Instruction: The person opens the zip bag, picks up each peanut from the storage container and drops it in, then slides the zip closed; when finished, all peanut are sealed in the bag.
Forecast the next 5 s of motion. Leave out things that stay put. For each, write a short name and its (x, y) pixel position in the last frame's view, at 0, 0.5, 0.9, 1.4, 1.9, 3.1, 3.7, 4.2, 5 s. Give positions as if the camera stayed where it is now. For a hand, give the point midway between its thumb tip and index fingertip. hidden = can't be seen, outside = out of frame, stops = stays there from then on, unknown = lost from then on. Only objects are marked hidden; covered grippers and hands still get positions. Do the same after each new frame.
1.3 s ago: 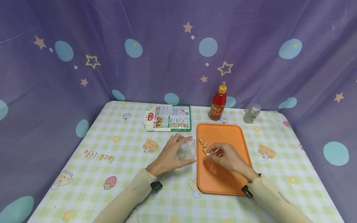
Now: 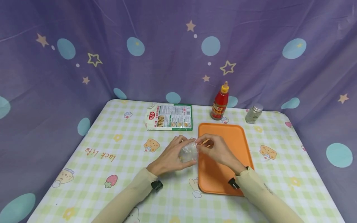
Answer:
peanut in shell: (206, 151) (206, 151) (206, 151) (205, 150) (204, 151) (197, 146) (191, 151) hidden hidden
right hand: (192, 146) (203, 143) (205, 145) (201, 150) (201, 152) (193, 148) (187, 153) (193, 149) (204, 140)

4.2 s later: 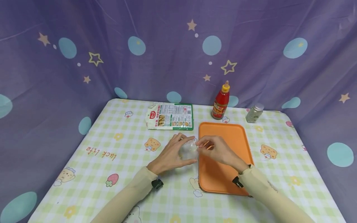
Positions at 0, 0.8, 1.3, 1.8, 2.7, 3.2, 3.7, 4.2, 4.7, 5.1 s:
peanut in shell: (207, 144) (207, 144) (206, 144) (208, 143) (206, 145) (197, 149) (194, 150) hidden hidden hidden
right hand: (193, 148) (205, 140) (203, 141) (204, 144) (201, 146) (194, 150) (191, 152) (196, 146) (200, 139) (199, 139)

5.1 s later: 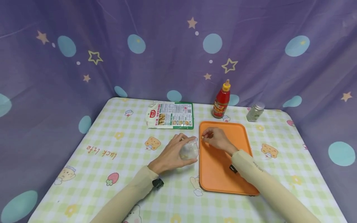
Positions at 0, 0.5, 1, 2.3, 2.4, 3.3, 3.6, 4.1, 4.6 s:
left hand: (192, 149) (192, 148) (192, 148) (191, 149) (191, 150) (192, 152) (189, 145) (179, 150) (177, 151)
right hand: (199, 138) (199, 141) (200, 143) (192, 144) (193, 144) (189, 147) (190, 148) (192, 146) (190, 142)

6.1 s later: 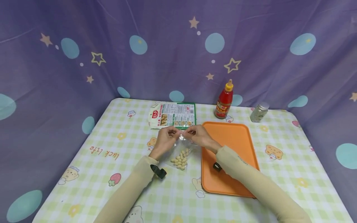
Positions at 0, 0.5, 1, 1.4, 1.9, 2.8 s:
left hand: (177, 133) (175, 134) (172, 134) (171, 135) (170, 135) (164, 137)
right hand: (179, 135) (180, 138) (182, 139) (185, 141) (186, 142) (179, 150)

